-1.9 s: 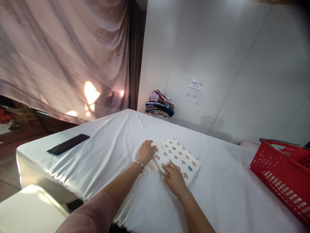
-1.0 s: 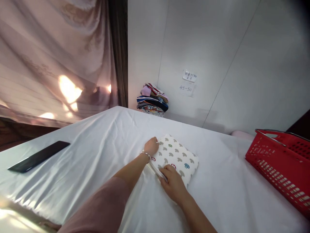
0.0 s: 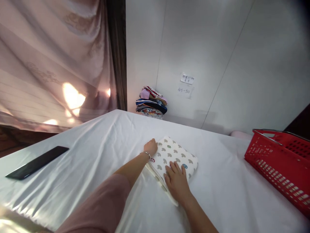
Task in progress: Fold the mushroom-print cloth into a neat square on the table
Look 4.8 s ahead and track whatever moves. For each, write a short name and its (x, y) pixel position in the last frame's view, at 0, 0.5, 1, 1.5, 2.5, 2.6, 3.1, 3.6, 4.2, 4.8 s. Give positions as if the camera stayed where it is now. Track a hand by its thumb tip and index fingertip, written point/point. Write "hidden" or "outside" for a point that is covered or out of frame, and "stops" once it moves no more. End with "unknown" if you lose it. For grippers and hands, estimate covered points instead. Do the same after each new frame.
left hand: (157, 143)/(155, 144) (160, 140)/(159, 141) (160, 140)/(159, 141) (157, 140)/(156, 141) (162, 176)/(161, 181) (162, 176)/(161, 181) (160, 176)/(159, 181) (161, 176)/(160, 181) (163, 179)/(160, 184) (162, 176)/(160, 181)
right hand: (167, 174)/(165, 168) (170, 172)/(168, 165) (175, 168)/(174, 160) (174, 169)/(174, 161) (167, 178)/(166, 181) (168, 177)/(166, 180) (168, 177)/(165, 178) (169, 175)/(167, 177) (169, 176)/(165, 174) (169, 176)/(166, 172)

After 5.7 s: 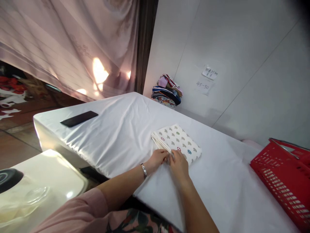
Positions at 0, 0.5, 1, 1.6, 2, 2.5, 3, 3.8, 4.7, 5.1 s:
left hand: (169, 154)/(167, 157) (168, 153)/(167, 157) (168, 154)/(166, 157) (165, 152)/(166, 150) (166, 153)/(167, 151) (170, 154)/(169, 156) (169, 152)/(167, 155) (164, 153)/(164, 153) (169, 156)/(168, 158) (164, 156)/(165, 155)

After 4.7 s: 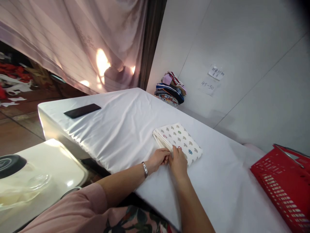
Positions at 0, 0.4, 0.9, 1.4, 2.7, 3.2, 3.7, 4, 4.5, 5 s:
left hand: (170, 154)/(168, 156) (165, 154)/(166, 153) (167, 154)/(165, 155) (170, 155)/(167, 157) (170, 157)/(167, 157) (166, 155)/(163, 156) (167, 154)/(166, 155) (168, 152)/(166, 154) (167, 147)/(164, 150) (159, 125)/(157, 124)

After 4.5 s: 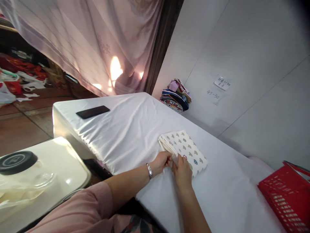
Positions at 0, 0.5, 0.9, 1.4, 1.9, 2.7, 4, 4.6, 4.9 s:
mushroom-print cloth: (183, 151) (183, 151) (180, 149) (180, 148) (179, 153) (183, 161) (190, 158) (192, 159) (184, 161)
left hand: (172, 155)/(170, 157) (166, 131)/(164, 130) (176, 149)/(178, 146) (173, 148)/(178, 145) (173, 148)/(178, 145) (172, 148)/(175, 141) (172, 145)/(170, 137) (175, 158)/(177, 147) (167, 143)/(171, 133)
right hand: (176, 163)/(178, 155) (176, 165)/(173, 156) (175, 164)/(173, 154) (186, 170)/(188, 155) (193, 162)/(194, 154) (197, 161)/(200, 167) (205, 148)/(204, 149) (208, 168)/(205, 165) (197, 175)/(193, 173)

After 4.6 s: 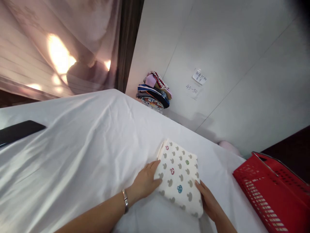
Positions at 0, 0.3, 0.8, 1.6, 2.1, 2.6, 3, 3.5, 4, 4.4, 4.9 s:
mushroom-print cloth: (179, 174) (171, 181) (165, 181) (164, 179) (171, 175) (180, 165) (181, 165) (167, 164) (168, 162) (169, 162) (167, 159)
left hand: (160, 181)/(160, 162) (148, 163)/(152, 147) (148, 157)/(145, 153) (148, 156)/(146, 154) (147, 154)/(144, 148) (160, 169)/(153, 158) (161, 195)/(168, 174) (139, 156)/(147, 149) (141, 158)/(151, 151) (167, 164)/(169, 160) (192, 173)/(188, 168)
right hand: (196, 181)/(192, 175) (187, 197)/(182, 189) (199, 176)/(193, 174) (182, 164)/(180, 164) (189, 160)/(186, 159) (197, 165)/(192, 169) (196, 167)/(192, 170) (181, 182)/(178, 178) (185, 181)/(180, 177) (189, 180)/(183, 176) (191, 167)/(192, 172)

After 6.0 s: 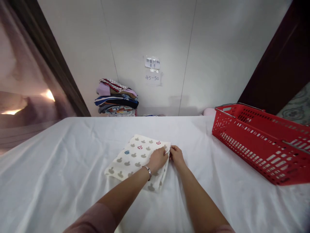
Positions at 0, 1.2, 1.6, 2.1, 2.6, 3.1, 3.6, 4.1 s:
mushroom-print cloth: (140, 160) (142, 160) (141, 160) (143, 160) (143, 161) (146, 161) (148, 163) (148, 163)
left hand: (165, 155)/(165, 156) (162, 178)/(169, 164) (163, 174)/(161, 173) (164, 175)/(164, 175) (161, 187)/(165, 181) (163, 195)/(168, 187) (161, 208)/(169, 198) (111, 182)/(113, 167)
right hand: (169, 148)/(168, 149) (168, 148)/(168, 149) (168, 147)/(168, 148) (168, 148)/(168, 149) (168, 148)/(168, 148) (169, 149)/(170, 146) (154, 164)/(154, 155) (154, 164)/(155, 155)

